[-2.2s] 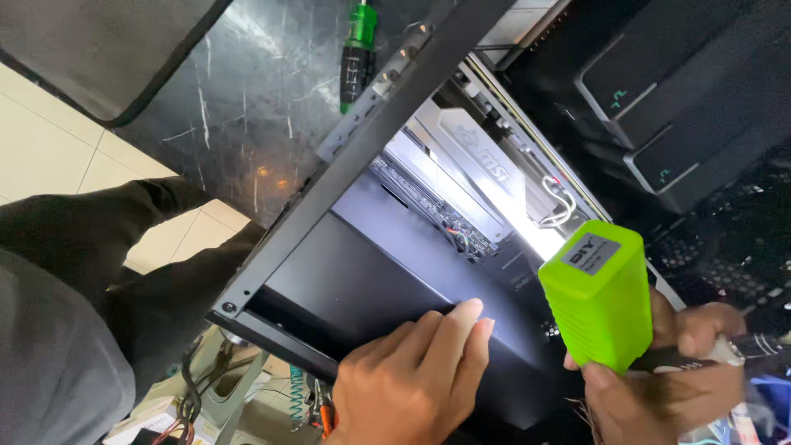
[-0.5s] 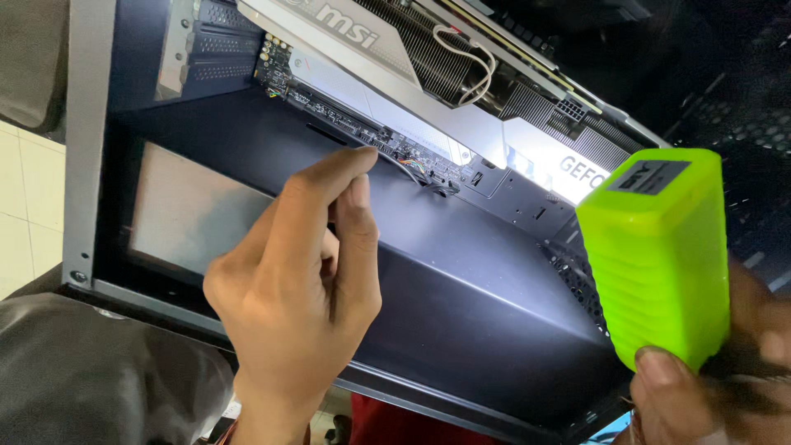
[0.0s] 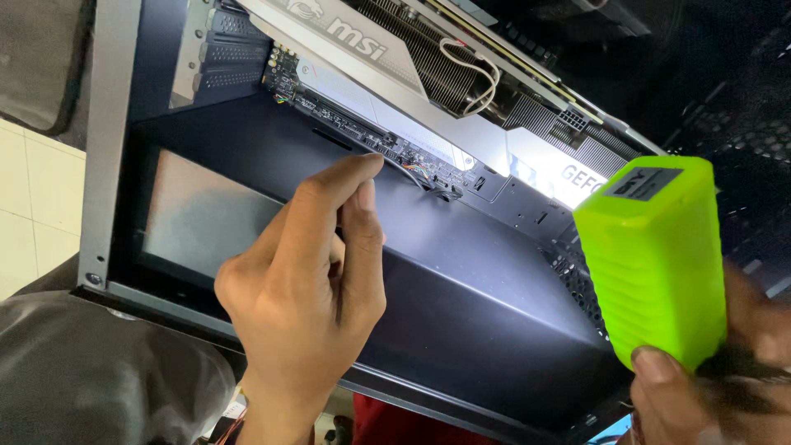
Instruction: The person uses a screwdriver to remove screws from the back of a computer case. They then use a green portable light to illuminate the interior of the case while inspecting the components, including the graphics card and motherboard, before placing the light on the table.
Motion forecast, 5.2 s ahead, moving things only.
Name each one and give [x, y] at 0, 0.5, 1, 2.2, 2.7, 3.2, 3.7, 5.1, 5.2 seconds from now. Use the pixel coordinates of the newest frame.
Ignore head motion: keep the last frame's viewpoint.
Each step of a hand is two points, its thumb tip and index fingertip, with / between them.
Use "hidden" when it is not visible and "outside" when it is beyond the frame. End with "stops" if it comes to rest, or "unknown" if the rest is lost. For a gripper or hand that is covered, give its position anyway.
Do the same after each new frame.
green portable light: [653, 262] [639, 260] [629, 259] [614, 258] [585, 268] [546, 250] [387, 198] [420, 98] [453, 99]
black and silver precision screwdriver: hidden [740, 363] [740, 359] [774, 333] [764, 328] [703, 307] [548, 307] [546, 139] [580, 138]
left hand: [355, 189]/[373, 170] [348, 189]/[365, 168] [343, 189]/[364, 172] [371, 191]/[380, 182] [425, 209]/[400, 215] [487, 302]/[455, 201] outside/[239, 99] [520, 159]/[337, 72] [532, 157]/[375, 94]
right hand: [645, 355]/[668, 345] [715, 347]/[678, 395] [703, 312]/[668, 396] [610, 318]/[693, 325] [583, 329]/[679, 316] [540, 321]/[642, 305] [404, 312]/[490, 225] [535, 194]/[529, 105] [565, 194]/[543, 116]

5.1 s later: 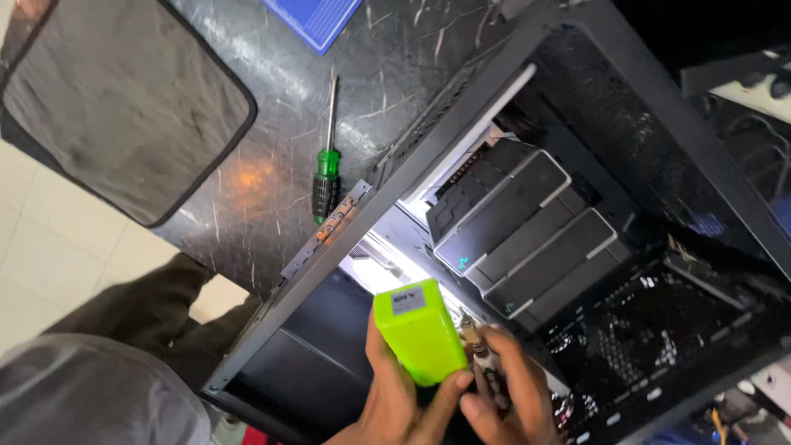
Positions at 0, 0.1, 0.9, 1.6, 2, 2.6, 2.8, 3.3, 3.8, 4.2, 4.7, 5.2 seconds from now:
green portable light: [420, 331] [438, 327] [452, 336] [445, 332] [447, 326] [448, 321] [445, 324] [435, 381] [420, 439] [418, 385] [419, 389] [419, 394]
black and silver precision screwdriver: [482, 362] [501, 362] [537, 380] [519, 382] [521, 393] [513, 383] [505, 373] [497, 444] outside [536, 427] [524, 422] [523, 418]
left hand: [464, 383]/[378, 300] [471, 380]/[394, 305] [498, 396]/[433, 321] [490, 382]/[427, 319] [491, 381]/[427, 313] [497, 377]/[431, 312] [492, 376]/[429, 317] outside/[411, 376] outside/[407, 418] [433, 441]/[406, 364] [434, 441]/[411, 365] outside/[412, 369]
right hand: [470, 399]/[478, 331] [486, 399]/[486, 334] [527, 376]/[529, 346] [501, 386]/[521, 342] [523, 345]/[502, 371] [517, 343]/[498, 359] [498, 381]/[505, 330] [489, 441]/[493, 397] outside [522, 444]/[528, 414] [520, 441]/[515, 408] [518, 438]/[512, 406]

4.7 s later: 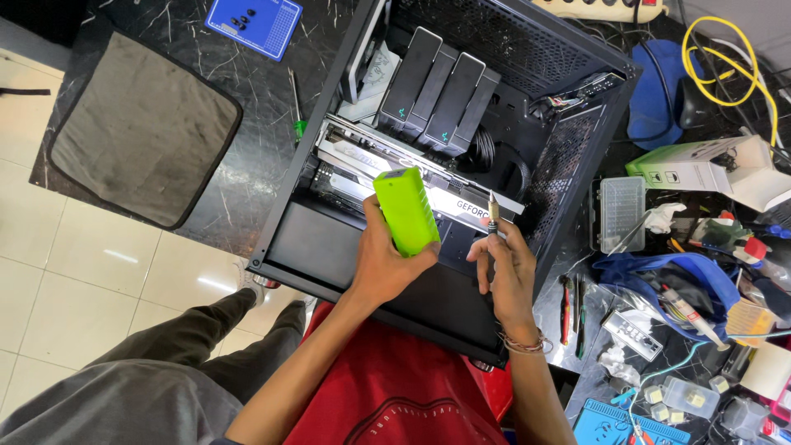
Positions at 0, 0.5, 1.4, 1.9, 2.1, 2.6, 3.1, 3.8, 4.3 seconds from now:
green portable light: [407, 213] [407, 211] [412, 212] [401, 209] [402, 208] [403, 214] [388, 211] [333, 197] [187, 110]
black and silver precision screwdriver: [493, 222] [490, 218] [459, 221] [453, 222] [452, 226] [452, 231] [452, 228] [416, 198] [295, 102]
left hand: [431, 246]/[396, 201] [435, 244]/[397, 199] [441, 247]/[397, 198] [426, 238]/[392, 194] [420, 240]/[387, 193] [414, 234]/[393, 201] [415, 257]/[364, 186] [352, 234]/[307, 168] [189, 114]/[183, 83]
right hand: [496, 236]/[484, 218] [493, 233]/[481, 216] [462, 236]/[454, 218] [455, 238]/[447, 224] [451, 240]/[443, 222] [457, 251]/[445, 223] [446, 233]/[434, 229] [417, 226]/[402, 197] [291, 119]/[282, 73]

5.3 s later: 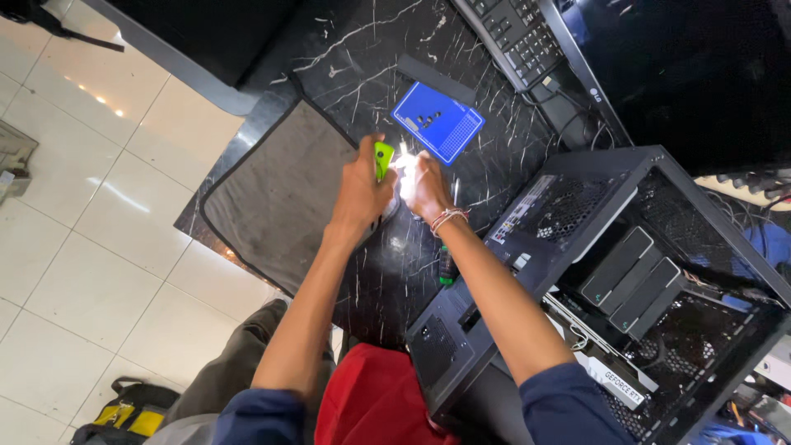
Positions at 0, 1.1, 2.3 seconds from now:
green portable light: [383, 159] [392, 140] [392, 140]
black and silver precision screwdriver: [407, 161] [415, 177] [415, 177]
black open computer case: [593, 315] [593, 315] [600, 340]
left hand: [393, 173]/[383, 139] [563, 289]/[569, 283] [582, 272]/[600, 207]
right hand: [414, 176]/[411, 174] [575, 287]/[574, 274] [709, 376]/[741, 338]

